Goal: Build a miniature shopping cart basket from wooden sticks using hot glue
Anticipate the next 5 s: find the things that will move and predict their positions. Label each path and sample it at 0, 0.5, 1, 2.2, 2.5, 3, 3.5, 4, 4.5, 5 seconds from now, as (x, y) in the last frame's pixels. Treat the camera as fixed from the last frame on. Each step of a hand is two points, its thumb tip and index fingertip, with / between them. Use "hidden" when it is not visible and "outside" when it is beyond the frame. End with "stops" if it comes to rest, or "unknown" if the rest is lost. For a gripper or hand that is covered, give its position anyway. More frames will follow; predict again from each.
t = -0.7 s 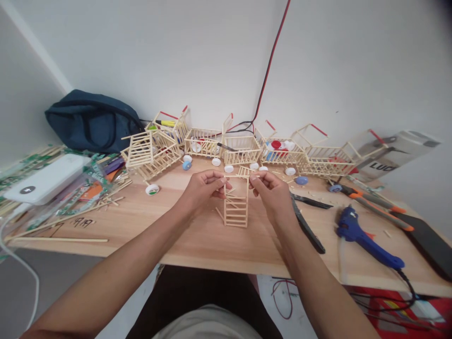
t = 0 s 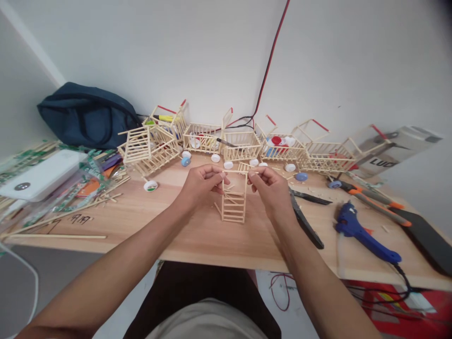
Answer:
ladder-shaped wooden stick panel: (234, 202) (232, 202) (232, 202) (233, 204) (233, 204) (233, 204) (232, 204) (233, 202) (229, 202) (225, 206)
short wooden stick: (237, 171) (235, 172) (236, 171) (236, 173) (235, 173) (236, 173) (236, 173) (237, 172) (263, 172) (255, 198)
right hand: (249, 173)/(249, 176) (248, 174)/(248, 177) (248, 174)/(248, 177) (247, 176)/(247, 179) (247, 176)/(248, 178) (247, 176)/(248, 178) (247, 175)/(248, 178) (248, 175)/(249, 178) (272, 174)/(270, 182) (271, 204)/(268, 209)

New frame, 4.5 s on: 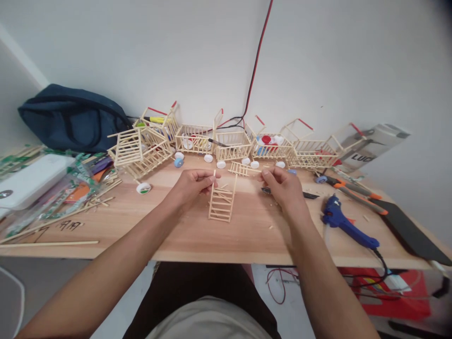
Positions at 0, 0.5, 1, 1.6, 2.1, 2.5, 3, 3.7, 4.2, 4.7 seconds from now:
ladder-shaped wooden stick panel: (222, 201) (218, 204) (214, 206) stops
short wooden stick: (254, 170) (247, 196) (245, 198) (235, 205) (212, 225) (209, 225) (208, 230) hidden hidden hidden
right hand: (262, 172)/(261, 180) (262, 201)/(260, 206) (259, 204)/(256, 203) (246, 212)/(244, 213) (222, 227)/(222, 229) (221, 227)/(221, 230) (224, 229)/(223, 232) (224, 229)/(223, 232) (223, 229)/(223, 233) (236, 209)/(236, 212)

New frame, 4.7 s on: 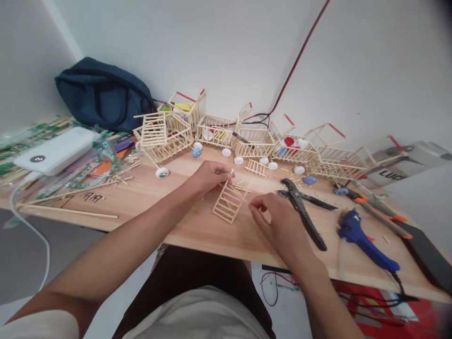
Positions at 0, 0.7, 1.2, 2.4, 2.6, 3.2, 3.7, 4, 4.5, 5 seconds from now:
short wooden stick: hidden (245, 180) (245, 182) (244, 181) (246, 182) (243, 181) (253, 173) stops
right hand: (253, 206)/(252, 209) (257, 186)/(256, 189) (256, 186)/(255, 189) (257, 186)/(255, 189) (259, 187)/(259, 189) (256, 187)/(255, 190) (257, 181)/(258, 185) (256, 183)/(254, 187) (255, 183)/(255, 191) (255, 184)/(256, 193)

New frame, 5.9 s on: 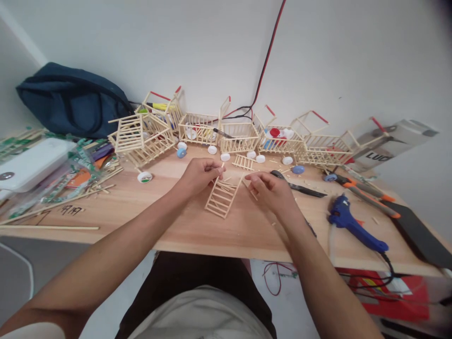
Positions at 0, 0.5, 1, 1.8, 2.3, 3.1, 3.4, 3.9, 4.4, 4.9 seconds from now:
ladder-shaped wooden stick panel: (222, 197) (230, 200) (228, 200) (232, 202) stops
left hand: (226, 170)/(225, 174) (237, 191)/(231, 186) (237, 192)/(231, 191) (235, 193)/(221, 193) (233, 193)/(221, 194) (235, 196)/(219, 193) stops
right hand: (252, 178)/(248, 182) (245, 178)/(249, 189) (244, 177)/(248, 189) (245, 179)/(250, 191) (244, 180)/(248, 190) (245, 181)/(249, 193) stops

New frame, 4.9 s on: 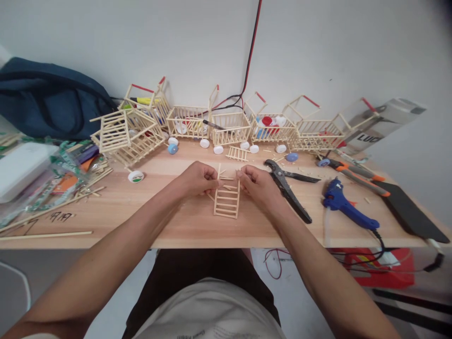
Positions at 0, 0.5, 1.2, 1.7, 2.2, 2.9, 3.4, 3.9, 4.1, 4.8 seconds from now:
ladder-shaped wooden stick panel: (227, 197) (222, 190) (221, 187) (215, 178) (221, 182) (220, 183) (219, 185) (216, 186) stops
short wooden stick: hidden (247, 181) (238, 164) (231, 152) (224, 156) (220, 156) (221, 156) (224, 156) (228, 154) (240, 150)
left hand: (228, 189)/(214, 189) (223, 180)/(209, 181) (219, 175)/(216, 174) (215, 167)/(210, 165) (218, 170)/(216, 169) (213, 159)/(210, 168) (213, 159)/(212, 166) stops
right hand: (238, 173)/(245, 185) (254, 160)/(247, 168) (254, 172)/(253, 175) (233, 149)/(236, 154) (229, 154)/(232, 157) (227, 156)/(228, 159) (227, 156)/(228, 154) (232, 153)/(234, 159) (235, 152)/(237, 160) (237, 151)/(242, 153)

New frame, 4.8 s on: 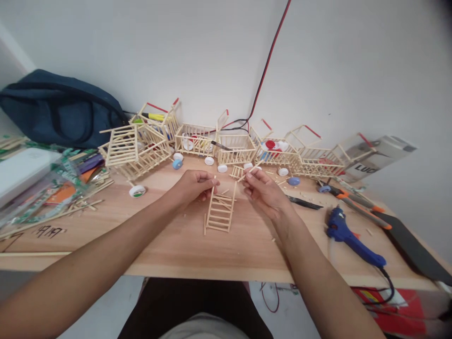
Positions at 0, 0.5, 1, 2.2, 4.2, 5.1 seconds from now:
short wooden stick: (247, 173) (242, 177) (236, 176) (226, 179) (221, 176) (221, 176)
blue hot glue gun: (348, 236) (348, 236) (348, 236) (348, 236) (384, 204) (266, 191)
left hand: (222, 181)/(219, 186) (221, 181)/(219, 185) (221, 181)/(218, 186) (221, 181)/(222, 172) (222, 176)/(222, 183) (219, 177)/(218, 181)
right hand: (245, 175)/(248, 176) (242, 174)/(242, 178) (242, 174)/(235, 175) (233, 182)/(230, 178) (360, 205)/(347, 206) (261, 198)/(251, 208)

